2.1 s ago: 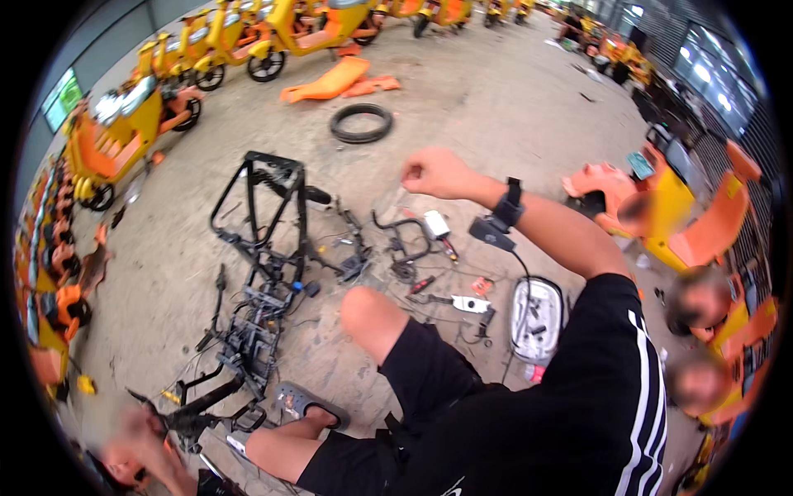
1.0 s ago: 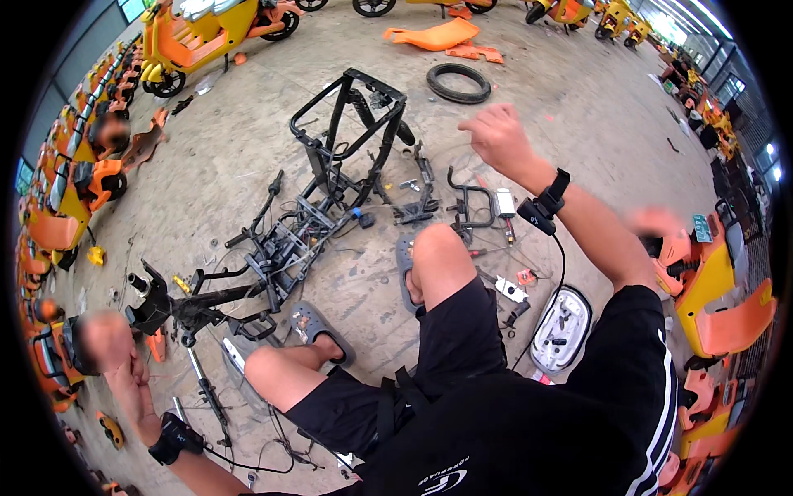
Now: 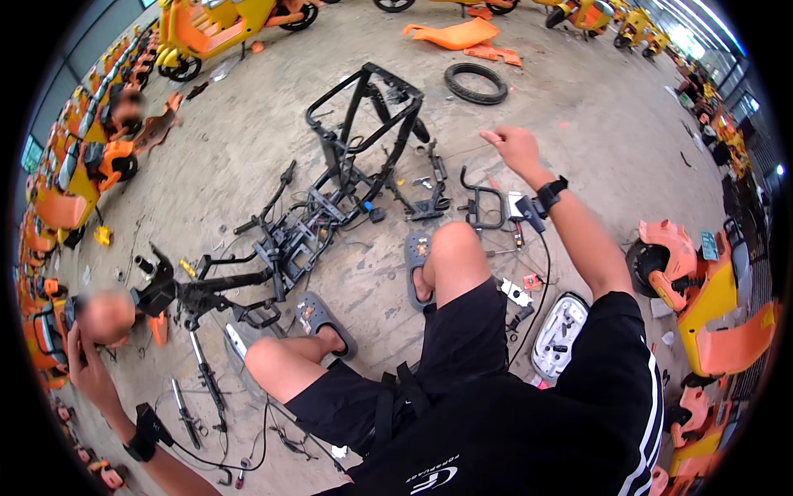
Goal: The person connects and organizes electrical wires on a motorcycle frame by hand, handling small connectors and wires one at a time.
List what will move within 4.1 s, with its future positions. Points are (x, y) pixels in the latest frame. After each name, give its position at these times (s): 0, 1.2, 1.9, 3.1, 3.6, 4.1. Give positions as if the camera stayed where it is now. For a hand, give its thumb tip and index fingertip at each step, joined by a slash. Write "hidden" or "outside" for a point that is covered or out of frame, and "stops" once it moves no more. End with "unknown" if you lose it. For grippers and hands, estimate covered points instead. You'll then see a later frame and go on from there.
thin dark wire with small connector: hidden (196, 176) (296, 250) (305, 240) (308, 248) (311, 241)
left hand: (82, 333)/(79, 319) (149, 208)/(168, 170) (267, 208)/(277, 195) (308, 253)/(307, 236) (306, 254)/(305, 253) (306, 251)/(305, 250)
right hand: (486, 134)/(501, 141) (435, 179)/(419, 165) (313, 261)/(310, 256) (314, 249)/(318, 247) (320, 253)/(323, 248) (323, 239)/(326, 231)

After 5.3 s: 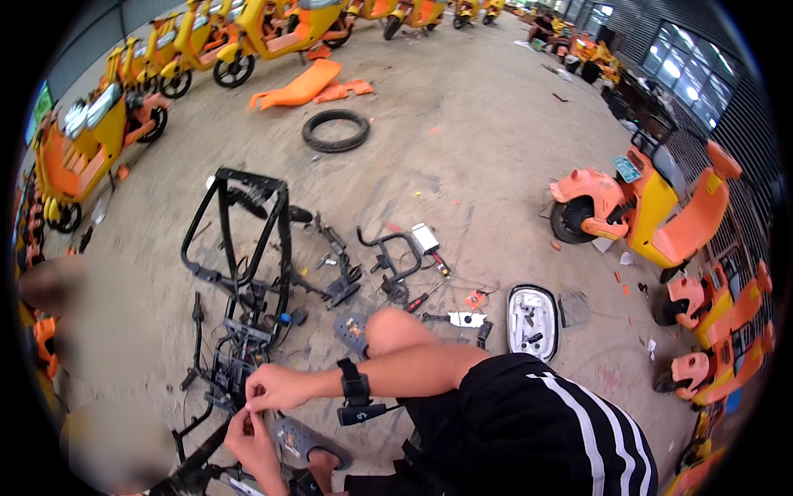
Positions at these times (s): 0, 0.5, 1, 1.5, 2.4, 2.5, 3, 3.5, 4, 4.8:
thin dark wire with small connector: (247, 408) (249, 396) (236, 386) (253, 379) (250, 397) (244, 397) (237, 395) (231, 392) (230, 396) (234, 390)
left hand: (251, 409)/(249, 406) (250, 404)/(248, 399) (217, 423)/(218, 417) (235, 409)/(240, 406) (236, 389)/(238, 384) (238, 391)/(240, 386) (246, 389)/(245, 384) (228, 395)/(233, 396) (227, 398)/(231, 398) (230, 392)/(237, 390)
right hand: (251, 404)/(256, 400) (253, 391)/(256, 389) (264, 341)/(257, 328) (282, 351)/(274, 346) (392, 355)/(398, 352) (390, 355)/(396, 351) (364, 382)/(372, 378) (236, 387)/(230, 378) (237, 393)/(236, 387) (240, 394)/(244, 384)

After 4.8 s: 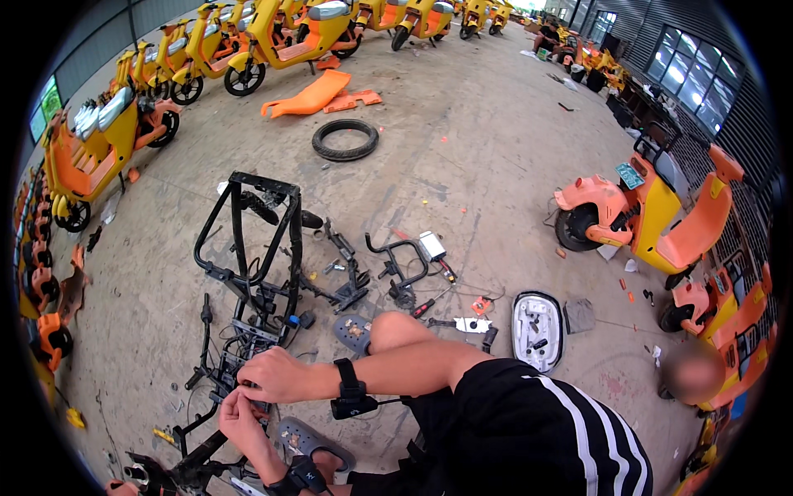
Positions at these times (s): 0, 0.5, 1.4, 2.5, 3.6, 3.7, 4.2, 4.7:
left hand: (236, 391)/(243, 388) (237, 390)/(243, 386) (254, 388)/(255, 382) (249, 393)/(251, 392) stops

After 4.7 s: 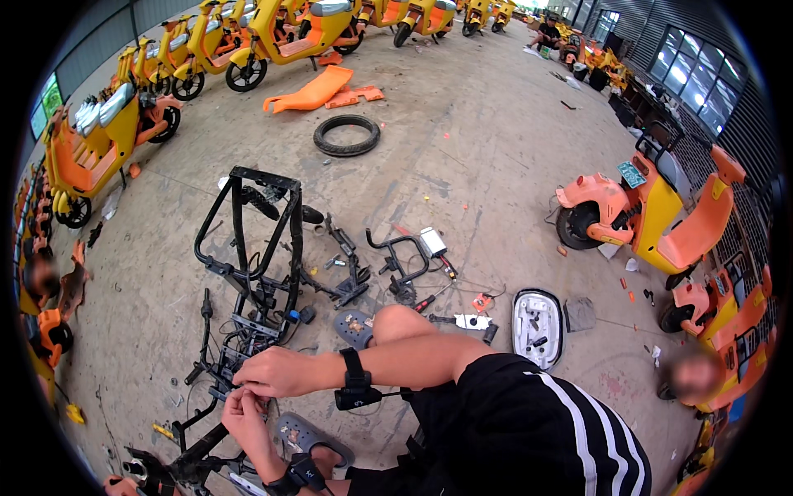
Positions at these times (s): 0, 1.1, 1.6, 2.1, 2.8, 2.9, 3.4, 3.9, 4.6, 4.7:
thin dark wire with small connector: (242, 387) (244, 387) (243, 389) (244, 387) (247, 387) (248, 386) (260, 382) (260, 376) (270, 386) (270, 384)
left hand: (244, 386)/(253, 387) (249, 389)/(259, 388) (248, 389)/(257, 388) (249, 388)/(257, 388) (252, 389)/(258, 386) (254, 389)/(260, 386) (265, 388)/(268, 382) (264, 384)/(265, 378) (273, 392)/(271, 383) (273, 392)/(271, 384)
right hand: (252, 390)/(241, 380) (257, 391)/(245, 381) (255, 394)/(243, 383) (256, 388)/(243, 379) (260, 390)/(248, 382) (259, 387)/(247, 381) (261, 378)/(248, 373) (267, 379)/(261, 373) (276, 385)/(268, 373) (276, 385)/(266, 373)

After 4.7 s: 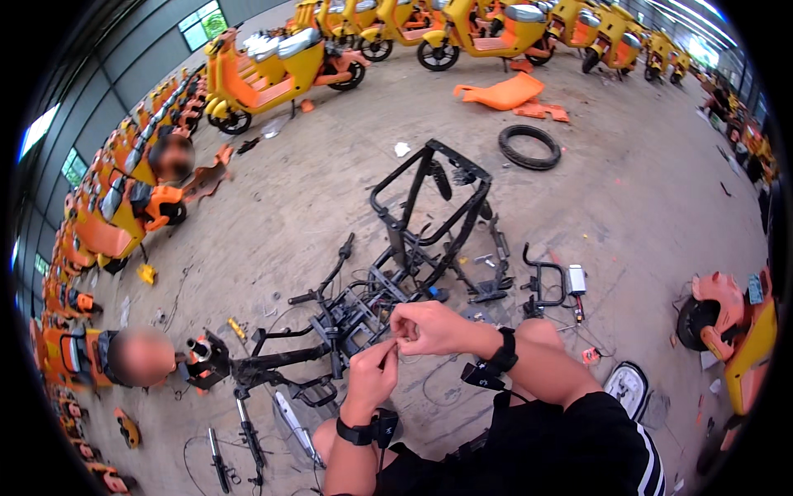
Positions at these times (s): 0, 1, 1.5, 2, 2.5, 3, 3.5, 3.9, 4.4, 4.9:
thin dark wire with small connector: (396, 340) (377, 334) (372, 331) (383, 319) (386, 329) (378, 323) stops
left hand: (395, 348)/(397, 339) (376, 342)/(380, 341) (372, 334)/(380, 337) (383, 328)/(391, 327) (391, 337)/(398, 338) (383, 327)/(387, 327) (385, 325)/(390, 325) (378, 329)/(384, 329) (382, 327)/(388, 326) (386, 328)/(391, 327)
right hand: (402, 343)/(400, 329) (388, 339)/(385, 330) (386, 339)/(386, 330) (395, 323)/(397, 315) (393, 332)/(389, 322) (390, 323)/(387, 316) (392, 326)/(388, 315) (387, 331)/(381, 319) stops

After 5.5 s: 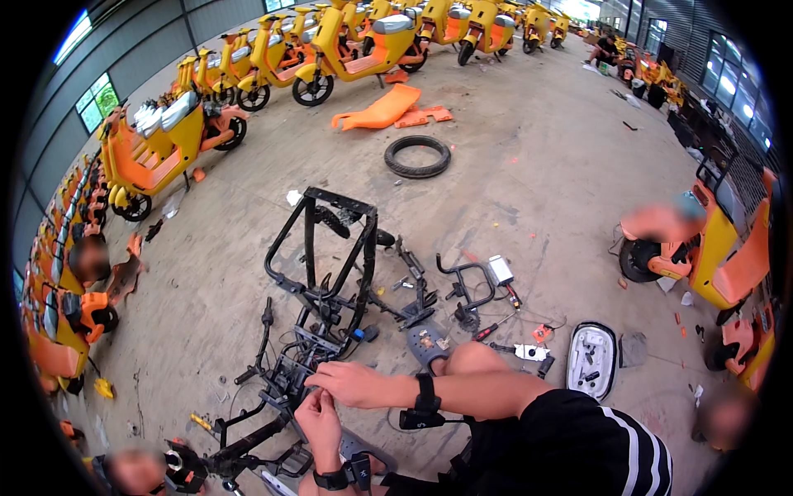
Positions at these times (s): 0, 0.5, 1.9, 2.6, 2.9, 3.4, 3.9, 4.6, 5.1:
thin dark wire with small connector: (317, 387) (319, 387) (320, 390) (333, 401) (334, 397) (345, 393) (326, 393) (321, 391) (329, 392)
left hand: (325, 390)/(332, 387) (326, 390)/(332, 387) (327, 394)/(332, 396) (338, 407)/(341, 409) (342, 403)/(345, 403) (334, 399)/(339, 395) (323, 396)/(331, 393) (320, 394)/(324, 388) (330, 399)/(328, 391)
right hand: (332, 393)/(313, 383) (330, 391)/(314, 381) (332, 394)/(323, 387) (347, 404)/(330, 394) (346, 401)/(329, 389) (351, 383)/(334, 368) (336, 393)/(327, 388) (331, 393)/(324, 386) (334, 392)/(335, 386)

